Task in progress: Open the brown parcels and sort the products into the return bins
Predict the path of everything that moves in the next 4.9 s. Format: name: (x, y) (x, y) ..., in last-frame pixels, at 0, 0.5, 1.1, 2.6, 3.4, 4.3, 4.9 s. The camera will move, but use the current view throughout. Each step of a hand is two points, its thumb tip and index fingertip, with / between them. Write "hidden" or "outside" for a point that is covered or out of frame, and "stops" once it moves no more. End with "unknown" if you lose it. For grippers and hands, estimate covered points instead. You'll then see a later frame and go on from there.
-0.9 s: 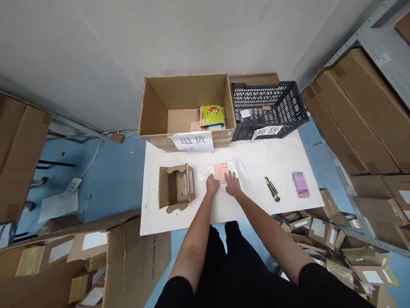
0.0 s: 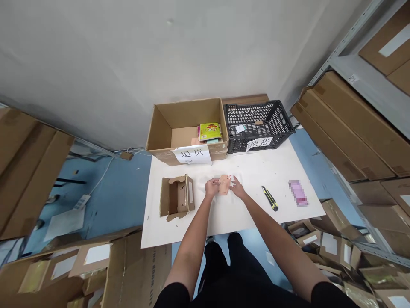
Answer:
pink product box: (224, 184) (231, 170) (228, 161) (205, 134) hidden hidden hidden
clear plastic bag: (224, 186) (224, 186) (224, 186) (224, 186) (223, 190) (184, 193) (289, 203)
small open cardboard box: (177, 196) (177, 196) (177, 196) (177, 196) (177, 196) (180, 197) (296, 210)
left hand: (220, 182)/(220, 181) (223, 180)/(219, 161) (232, 169)/(228, 153) (194, 131)/(190, 124) (229, 209)/(225, 194) (181, 221)/(182, 219) (286, 235)/(286, 234)
right hand: (229, 187)/(230, 176) (242, 175)/(239, 163) (239, 165)/(234, 149) (221, 130)/(224, 124) (225, 195)/(226, 192) (179, 218)/(177, 214) (295, 246)/(298, 237)

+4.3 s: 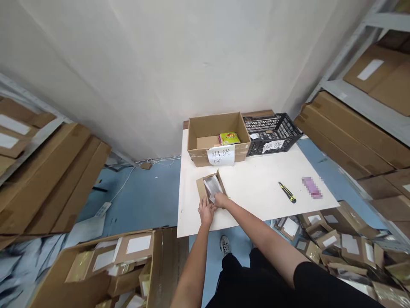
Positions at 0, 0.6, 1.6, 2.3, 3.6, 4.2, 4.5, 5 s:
clear plastic bag: (213, 187) (305, 190) hidden hidden hidden hidden hidden hidden
small open cardboard box: (211, 188) (322, 193) outside hidden hidden hidden hidden hidden
taped brown parcel with white labels: hidden hidden hidden hidden (120, 266) (140, 259) (136, 261) (100, 267)
left hand: (214, 209)/(215, 207) (309, 210)/(309, 211) outside (293, 205)/(296, 193) (128, 290)/(112, 287) (142, 265)/(129, 263) (142, 265)/(131, 267) (110, 270)/(92, 269)
right hand: (213, 204)/(212, 201) (318, 221)/(319, 213) outside (305, 202)/(304, 187) (134, 269)/(119, 265) (140, 252)/(127, 251) (142, 256)/(133, 256) (116, 257)/(100, 254)

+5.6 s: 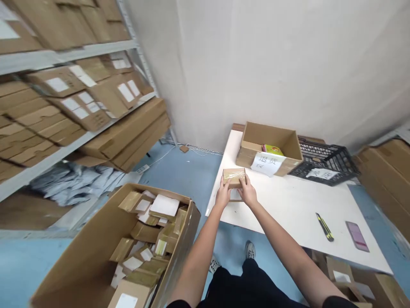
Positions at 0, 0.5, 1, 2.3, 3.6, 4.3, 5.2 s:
taped brown parcel with white labels: (234, 181) (253, 189) (262, 190) (277, 197) (279, 199) (282, 199) (287, 204)
black and yellow utility knife: (325, 227) (325, 227) (325, 227) (321, 218) (279, 198) (290, 226) (307, 214)
left hand: (232, 191)/(231, 178) (249, 189)/(237, 184) (258, 191)/(254, 181) (276, 209)/(272, 189) (275, 208)/(275, 191) (276, 208)/(276, 189) (289, 214)/(287, 204)
right hand: (239, 189)/(239, 179) (262, 192)/(259, 183) (270, 198)/(268, 189) (326, 220)/(328, 215) (277, 206)/(280, 194) (293, 228)/(288, 216) (310, 209)/(309, 210)

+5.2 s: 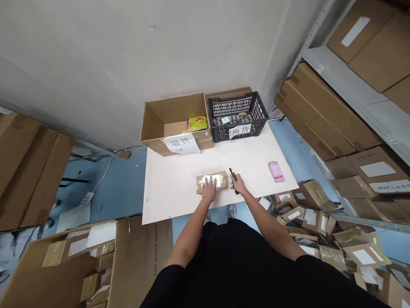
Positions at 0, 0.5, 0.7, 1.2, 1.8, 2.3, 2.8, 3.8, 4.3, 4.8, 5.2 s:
black and yellow utility knife: (234, 180) (230, 181) (230, 183) (232, 184) (228, 164) (230, 167) (233, 183) (235, 186) (234, 187) (230, 182) (229, 182)
left hand: (217, 189)/(216, 178) (217, 189)/(216, 178) (217, 188)/(217, 178) (214, 182)/(213, 174) (209, 189)/(214, 178) (219, 188)/(214, 179) (219, 188)/(216, 179) (219, 187)/(216, 179) (215, 180)/(212, 173) (213, 181)/(209, 173) (208, 183)/(205, 176)
right hand: (231, 177)/(232, 177) (227, 184)/(227, 182) (227, 189)/(228, 184) (229, 186)/(231, 182) (220, 167)/(229, 161) (225, 168)/(230, 164) (231, 180)/(231, 181) (231, 183)/(232, 184) (229, 182)/(232, 183) (224, 181)/(229, 179) (221, 178)/(228, 179)

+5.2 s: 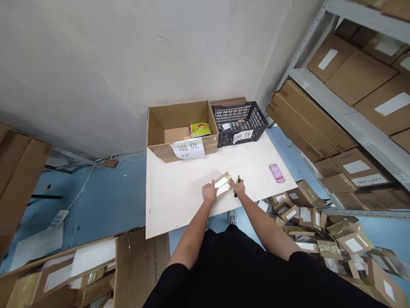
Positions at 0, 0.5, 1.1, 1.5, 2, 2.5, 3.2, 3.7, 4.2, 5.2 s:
taped brown parcel with white labels: (222, 185) (199, 187) (202, 189) (199, 189) (194, 189) (198, 188) (199, 188) (201, 187) (211, 186) (218, 182)
black and yellow utility knife: (238, 185) (211, 192) (213, 189) (212, 190) (206, 192) (199, 182) (202, 186) (217, 203) (227, 179) (240, 184)
left hand: (217, 187)/(213, 180) (197, 190)/(191, 186) (198, 198)/(199, 191) (193, 198)/(186, 185) (192, 205)/(192, 181) (202, 202)/(196, 181) (202, 202)/(196, 181) (203, 201)/(196, 180) (221, 194)/(210, 186) (224, 189)/(221, 180)
right hand: (230, 181)/(236, 182) (210, 183)/(209, 186) (211, 182)/(211, 186) (209, 183)/(208, 185) (201, 186)/(203, 187) (196, 181)/(198, 178) (199, 190)/(200, 186) (210, 201)/(213, 201) (220, 183)/(226, 178) (234, 181)/(237, 184)

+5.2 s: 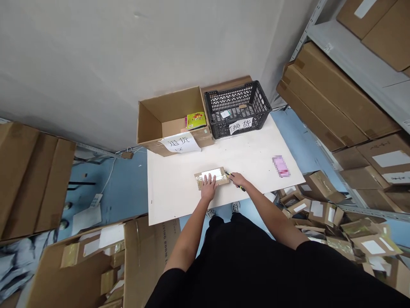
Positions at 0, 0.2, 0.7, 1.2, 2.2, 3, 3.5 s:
taped brown parcel with white labels: (212, 178) (212, 178) (207, 176) (216, 175) (222, 177) stops
black and yellow utility knife: (234, 181) (238, 184) (228, 171) (227, 161) (244, 174) (239, 169) (239, 173)
left hand: (217, 185)/(216, 175) (217, 185)/(216, 176) (210, 183)/(205, 176) (215, 187)/(210, 183) (226, 183)/(224, 176) stops
right hand: (228, 177)/(231, 181) (230, 181)/(234, 184) (219, 174)/(227, 173) (219, 164)/(227, 162) (240, 166)/(240, 171) (236, 170)/(239, 172) (238, 177)/(240, 176)

